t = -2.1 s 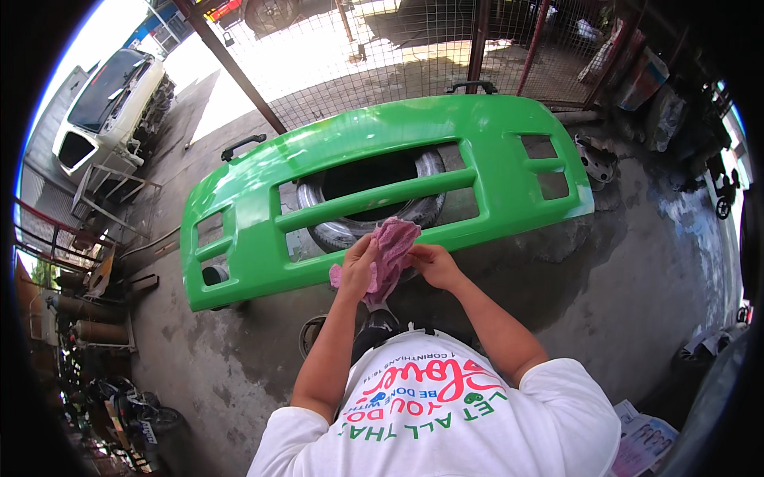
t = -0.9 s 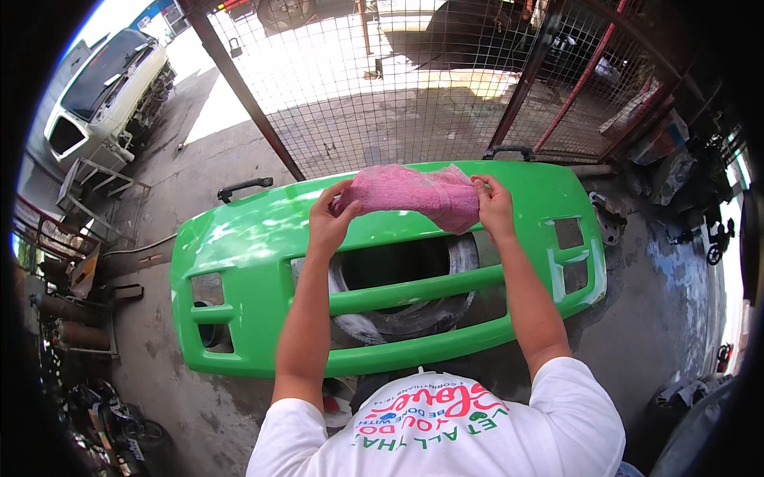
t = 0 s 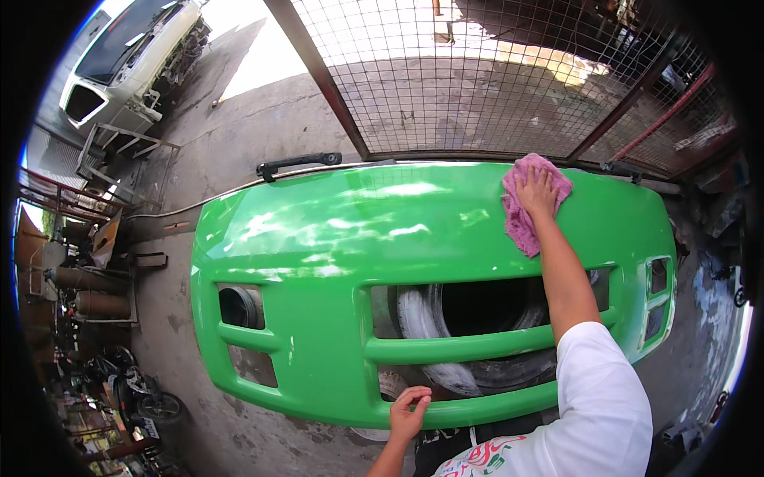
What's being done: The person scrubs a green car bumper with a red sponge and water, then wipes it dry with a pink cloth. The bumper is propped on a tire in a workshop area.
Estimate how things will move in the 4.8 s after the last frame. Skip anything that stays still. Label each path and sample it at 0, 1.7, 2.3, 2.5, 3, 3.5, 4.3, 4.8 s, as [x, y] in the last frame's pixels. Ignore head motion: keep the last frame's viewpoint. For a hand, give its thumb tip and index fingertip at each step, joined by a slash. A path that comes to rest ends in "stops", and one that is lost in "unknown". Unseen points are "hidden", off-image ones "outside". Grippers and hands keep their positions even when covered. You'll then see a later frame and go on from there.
pink cloth: [534, 200] [639, 214] [619, 232] [555, 229] [312, 269] [307, 372] [592, 325] [612, 392]
left hand: [428, 396]/[429, 391] [405, 396]/[389, 408] [465, 358]/[464, 350] [503, 348]/[504, 338] [416, 417]/[413, 415] [329, 355]/[301, 343] [615, 315]/[606, 303] [629, 392]/[621, 383]
right hand: [518, 176]/[535, 165] [650, 204]/[653, 200] [613, 234]/[618, 214] [545, 234]/[550, 206] [295, 286]/[290, 256] [403, 386]/[393, 381] [628, 375]/[628, 369] [621, 379]/[622, 368]

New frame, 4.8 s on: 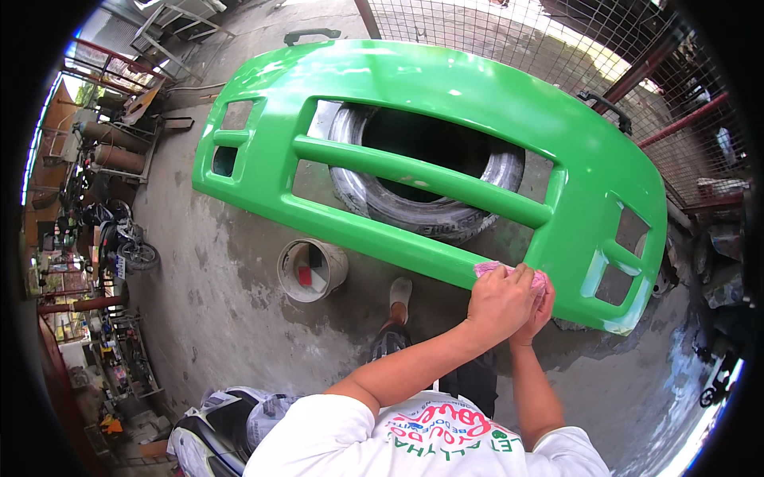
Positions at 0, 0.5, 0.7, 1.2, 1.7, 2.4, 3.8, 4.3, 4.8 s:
pink cloth: [511, 279] [415, 255] [389, 248] [400, 277] [576, 346] [326, 217] [554, 251] [569, 294] [643, 255]
left hand: [535, 291]/[526, 275] [401, 266]/[414, 248] [373, 260]/[387, 246] [388, 258]/[395, 248] [560, 332]/[576, 322] [330, 226]/[331, 207] [505, 233]/[503, 238] [506, 223]/[495, 232] [507, 234]/[503, 245]
right hand: [534, 286]/[540, 274] [464, 305]/[476, 294] [432, 318]/[440, 307] [468, 344]/[468, 337] [460, 323]/[455, 315] [441, 318]/[440, 316] [533, 233]/[558, 223] [571, 307]/[586, 300] [631, 238]/[640, 251]

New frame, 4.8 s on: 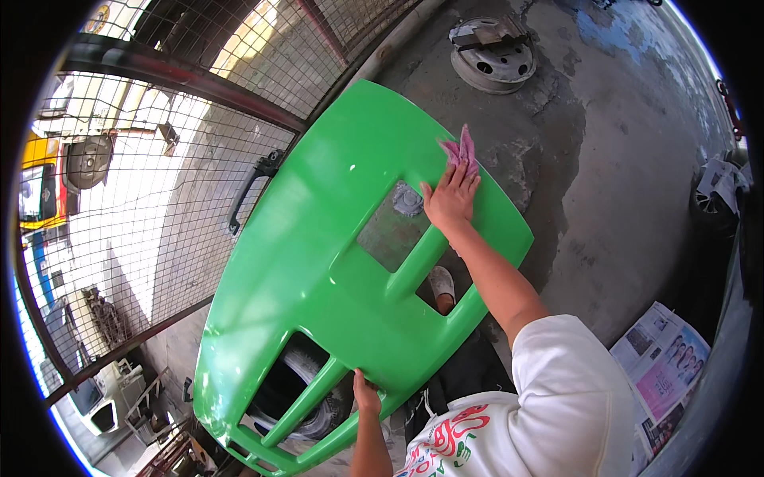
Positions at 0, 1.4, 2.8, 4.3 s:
pink cloth: [461, 161] [378, 472] [292, 455] [269, 446]
left hand: [354, 369]/[367, 365] [372, 476]/[366, 464] outside [269, 447]/[259, 439]
right hand: [426, 182]/[454, 161] [370, 473]/[366, 468] [302, 461]/[294, 454] [345, 463]/[345, 462]

